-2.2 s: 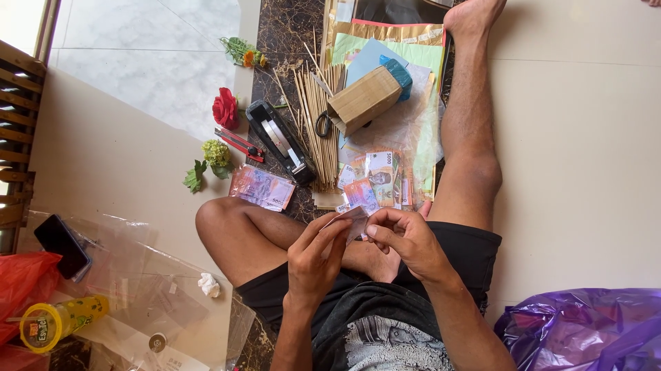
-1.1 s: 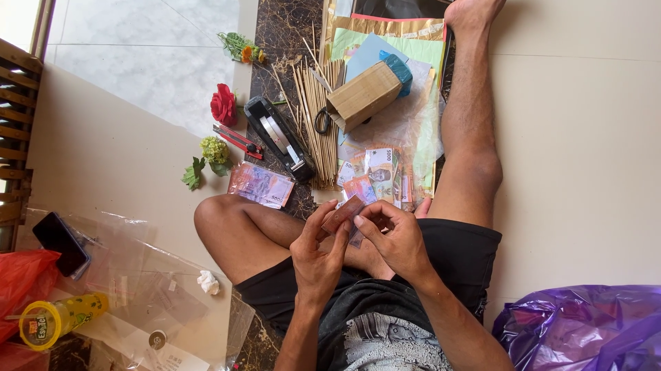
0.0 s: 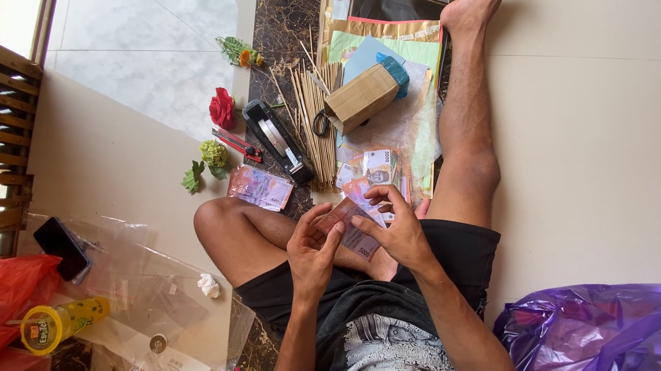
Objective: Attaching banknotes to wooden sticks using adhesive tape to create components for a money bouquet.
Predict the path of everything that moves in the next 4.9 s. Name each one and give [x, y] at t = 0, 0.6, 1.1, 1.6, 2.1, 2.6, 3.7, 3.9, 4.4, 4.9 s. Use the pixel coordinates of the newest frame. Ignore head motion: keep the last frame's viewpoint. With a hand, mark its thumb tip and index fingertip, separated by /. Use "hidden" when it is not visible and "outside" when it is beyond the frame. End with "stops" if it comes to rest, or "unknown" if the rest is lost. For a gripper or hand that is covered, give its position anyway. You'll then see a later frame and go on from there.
5000 rupiah banknote in clear sleeve: [348, 227] [275, 193] [258, 183] [254, 179] stops
5000 rupiah banknote in clear sleeve: [359, 194] [359, 194] [376, 216] [373, 217] [370, 227] [364, 244] [359, 237] [348, 233] [289, 241] [260, 227]
left hand: [341, 225]/[329, 203] [263, 188]/[245, 168] [242, 170]/[236, 160] [348, 197]/[344, 194] [353, 190]/[353, 181] [356, 193]/[356, 187] [350, 190]/[355, 187] [338, 188]/[344, 184] [291, 206]/[298, 199] [255, 207]/[256, 200]
right hand: [351, 222]/[367, 199] [381, 189]/[388, 183] [366, 197]/[375, 184] [365, 201]/[370, 187] [372, 185]/[372, 177] [388, 171]/[371, 183] [374, 188]/[374, 186] [375, 188]/[374, 186] [302, 164]/[303, 159] [294, 163]/[294, 162]

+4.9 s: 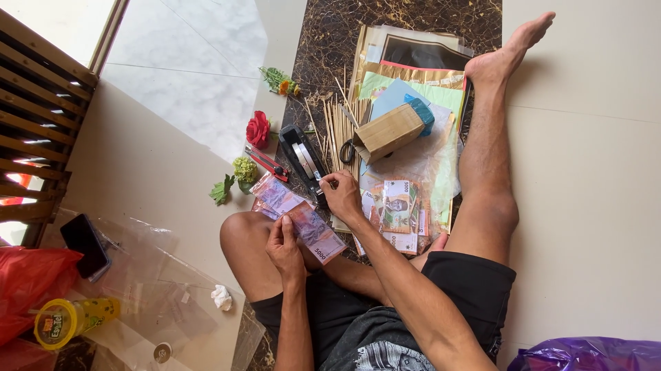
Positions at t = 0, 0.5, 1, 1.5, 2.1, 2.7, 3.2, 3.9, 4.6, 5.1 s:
5000 rupiah banknote in clear sleeve: [315, 233] [305, 226] [307, 226] [308, 225] [308, 225] [309, 224] [309, 225] [323, 221] [333, 224] [332, 221]
piece of clear adhesive tape: hidden hidden [322, 187] [324, 188] [324, 193] [324, 191] [326, 192] [339, 215] hidden hidden
left hand: [284, 220]/[286, 214] [273, 216]/[276, 209] [277, 216]/[278, 209] [277, 215]/[279, 209] [278, 215]/[281, 208] [279, 215]/[282, 209] [279, 215]/[281, 209] [304, 217]/[307, 211] [319, 223]/[321, 216] [330, 223]/[330, 217]
right hand: [323, 183]/[323, 182] [322, 186]/[324, 187] [324, 195]/[324, 195] [324, 190]/[323, 194] [325, 196]/[326, 197] [325, 194]/[325, 195] [327, 195]/[328, 197] [337, 215]/[336, 217] [333, 220]/[332, 223] [330, 221]/[331, 224]

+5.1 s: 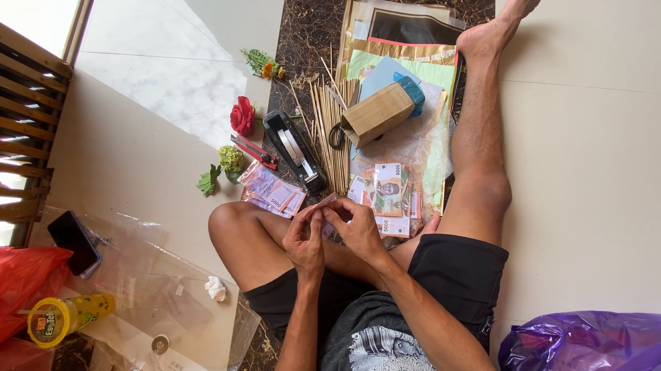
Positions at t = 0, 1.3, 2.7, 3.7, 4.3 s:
5000 rupiah banknote in clear sleeve: [321, 209] [327, 212] [165, 279] [278, 190] [273, 188]
left hand: [319, 212]/[319, 206] [313, 207]/[314, 204] [123, 291]/[129, 287] [263, 185]/[260, 173] [355, 208]/[361, 199]
right hand: [319, 210]/[320, 213] [335, 202]/[345, 205] [403, 190]/[405, 193] [387, 203]/[400, 201] [393, 201]/[406, 196]

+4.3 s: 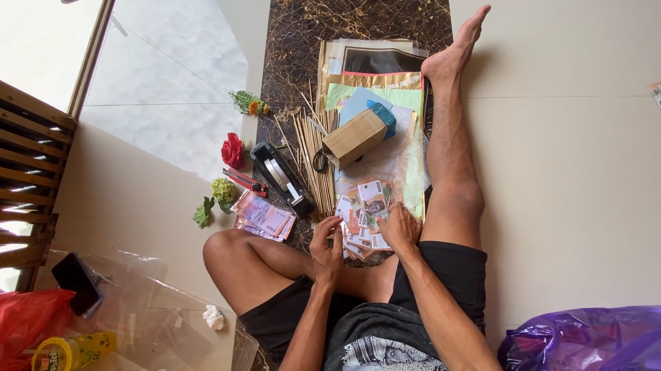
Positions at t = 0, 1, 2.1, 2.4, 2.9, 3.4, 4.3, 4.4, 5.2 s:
5000 rupiah banknote in clear sleeve: [374, 205] [377, 199] [325, 223] [328, 222] [328, 219] [323, 220] [356, 240] stops
left hand: [338, 227]/[342, 218] [337, 229]/[340, 219] [336, 224]/[339, 226] [340, 222]/[341, 224] [341, 221]/[341, 222] [335, 223]/[332, 220] [350, 233]/[351, 229] [351, 233]/[352, 229] [351, 231]/[352, 222]
right hand: [377, 218]/[390, 212] [380, 212]/[386, 208] [365, 243]/[354, 226] [362, 241]/[352, 235] [358, 238]/[354, 236] [353, 230]/[354, 218] [363, 222]/[367, 212] [362, 226]/[366, 218] [365, 221]/[367, 214]

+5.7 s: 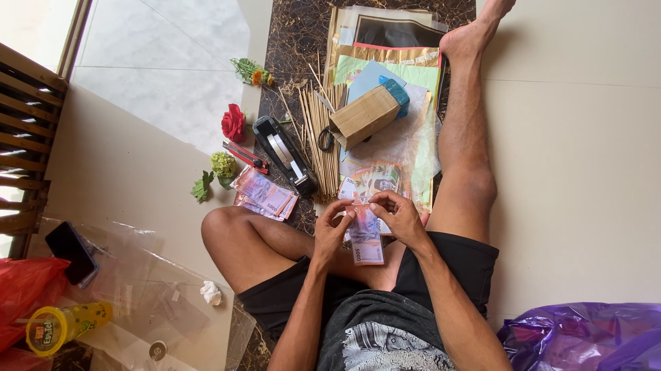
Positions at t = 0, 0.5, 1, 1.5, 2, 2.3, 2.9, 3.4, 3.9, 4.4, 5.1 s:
5000 rupiah banknote in clear sleeve: [365, 234] [360, 241] [356, 242] [359, 237] [359, 236] [360, 236] [358, 238] [355, 238] [325, 251] stops
left hand: [356, 212]/[352, 199] [353, 215]/[351, 210] [349, 216]/[357, 211] [354, 211]/[358, 205] [349, 210]/[357, 207] [356, 214]/[361, 210] [354, 214]/[359, 210] [351, 214]/[355, 211] [315, 230]/[320, 225] [315, 227]/[321, 222] [314, 224]/[321, 219]
right hand: [370, 206]/[369, 198] [370, 210]/[367, 204] [368, 216]/[367, 212] [368, 212]/[367, 212] [371, 211]/[370, 211] [371, 211]/[371, 210] [373, 212]/[374, 211] [375, 212]/[376, 210] [326, 186]/[326, 183] [299, 175]/[299, 174] [294, 170]/[296, 171]

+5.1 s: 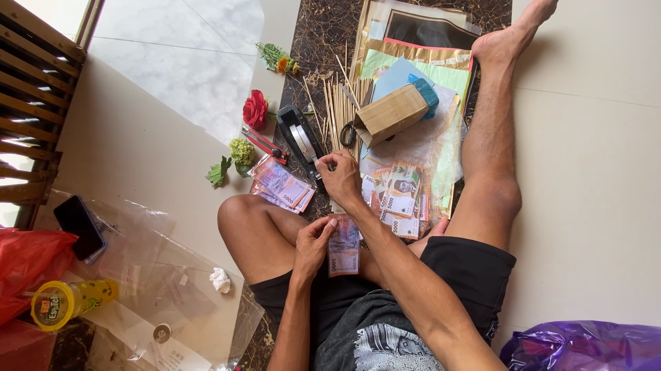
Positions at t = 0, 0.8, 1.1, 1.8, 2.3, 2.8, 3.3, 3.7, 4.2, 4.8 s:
5000 rupiah banknote in clear sleeve: [344, 244] [331, 234] [332, 234] [332, 234] [330, 233] [333, 223] [348, 215] stops
piece of clear adhesive tape: hidden [325, 176] [327, 178] [327, 179] [328, 179] [353, 190] hidden hidden hidden hidden
left hand: [337, 221]/[343, 216] [316, 217]/[319, 210] [317, 216]/[320, 210] [315, 216]/[319, 210] [314, 216]/[317, 209] [317, 211]/[320, 204] [339, 208]/[341, 200] [342, 210]/[343, 202] [339, 209]/[341, 202] [337, 208]/[338, 201]
right hand: [318, 164]/[319, 165] [326, 179]/[328, 181] [327, 180]/[329, 182] [326, 181]/[327, 182] [329, 180]/[331, 183] [355, 190]/[355, 191] [352, 210]/[350, 212] [351, 210]/[349, 212] [348, 208]/[350, 216] [348, 210]/[360, 221]

